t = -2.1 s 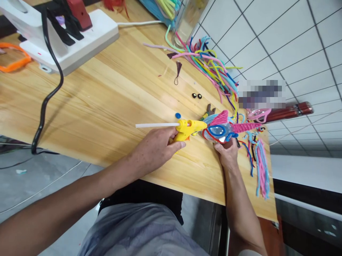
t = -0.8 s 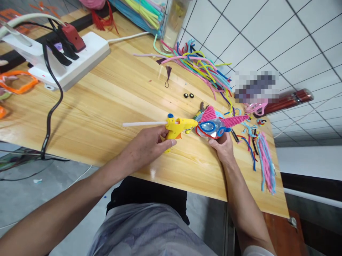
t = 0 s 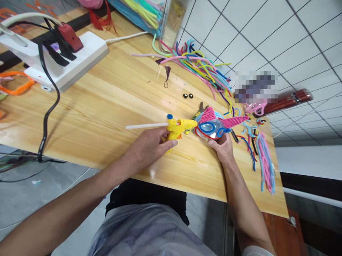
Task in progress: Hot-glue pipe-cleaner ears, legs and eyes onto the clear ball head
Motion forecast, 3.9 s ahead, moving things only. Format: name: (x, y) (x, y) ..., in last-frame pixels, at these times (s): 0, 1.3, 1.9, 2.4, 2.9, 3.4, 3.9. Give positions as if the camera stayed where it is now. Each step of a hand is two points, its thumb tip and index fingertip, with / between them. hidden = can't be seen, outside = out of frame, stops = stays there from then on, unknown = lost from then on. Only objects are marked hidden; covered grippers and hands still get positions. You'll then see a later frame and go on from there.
left hand: (176, 141)/(173, 143) (176, 140)/(172, 142) (177, 140)/(171, 138) (181, 144)/(171, 142) (185, 143)/(176, 141) (186, 143)/(180, 134) (186, 142)/(182, 137)
right hand: (207, 141)/(213, 128) (207, 140)/(212, 127) (208, 143)/(211, 121) (207, 141)/(211, 122) (209, 142)/(216, 118) (208, 140)/(213, 121) (208, 140)/(213, 123)

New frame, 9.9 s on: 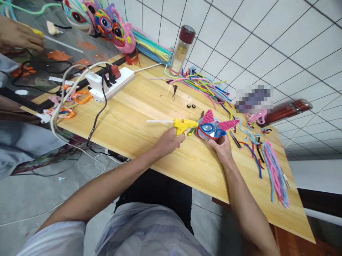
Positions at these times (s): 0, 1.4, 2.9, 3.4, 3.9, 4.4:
yellow hot glue gun: (184, 126) (151, 93) stops
small blue pipe-cleaner coil: hidden (175, 120) (189, 126) (192, 127) stops
left hand: (184, 136)/(182, 139) (156, 100)/(152, 105) (187, 127)/(187, 125) (191, 130)/(187, 127) (190, 130)/(192, 127) (194, 127)/(194, 126)

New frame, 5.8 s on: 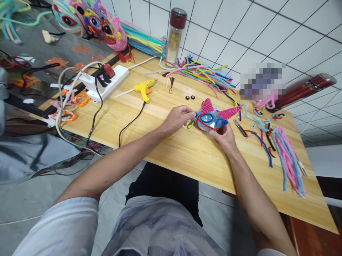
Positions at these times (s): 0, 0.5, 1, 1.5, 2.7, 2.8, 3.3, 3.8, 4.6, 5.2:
left hand: (195, 115)/(194, 116) (198, 115)/(196, 118) (203, 116)/(196, 118) (202, 115)/(196, 118) (199, 117)/(195, 118) (198, 117)/(196, 117) (199, 114)/(196, 116) (200, 115)/(196, 117) stops

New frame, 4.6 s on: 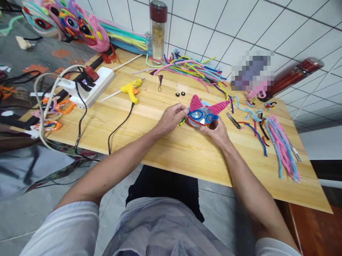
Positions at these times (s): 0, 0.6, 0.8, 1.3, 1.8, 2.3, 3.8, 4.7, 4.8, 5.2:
clear ball head with pink ears: (200, 117) (200, 116) (200, 116) (200, 115) (201, 115) (200, 114) (193, 103) (199, 107) (202, 110) (201, 113)
small blue pipe-cleaner coil: (189, 112) (189, 111) (189, 111) (189, 111) (190, 111) (186, 110) (178, 103) (184, 107) (187, 109) (188, 111)
left hand: (189, 111)/(187, 114) (191, 110)/(187, 114) (190, 110)/(187, 113) (189, 113)/(186, 114) (189, 111)/(187, 114) (194, 124)/(190, 108) (196, 114)/(189, 99) (203, 123)/(193, 101) (203, 124)/(195, 102) (200, 125)/(196, 103)
right hand: (198, 128)/(204, 113) (198, 128)/(204, 115) (199, 128)/(204, 114) (198, 127)/(203, 113) (197, 127)/(203, 112) (198, 126)/(203, 113) (205, 124)/(207, 111) (206, 124)/(210, 110) (206, 124)/(210, 110) (202, 125)/(206, 114)

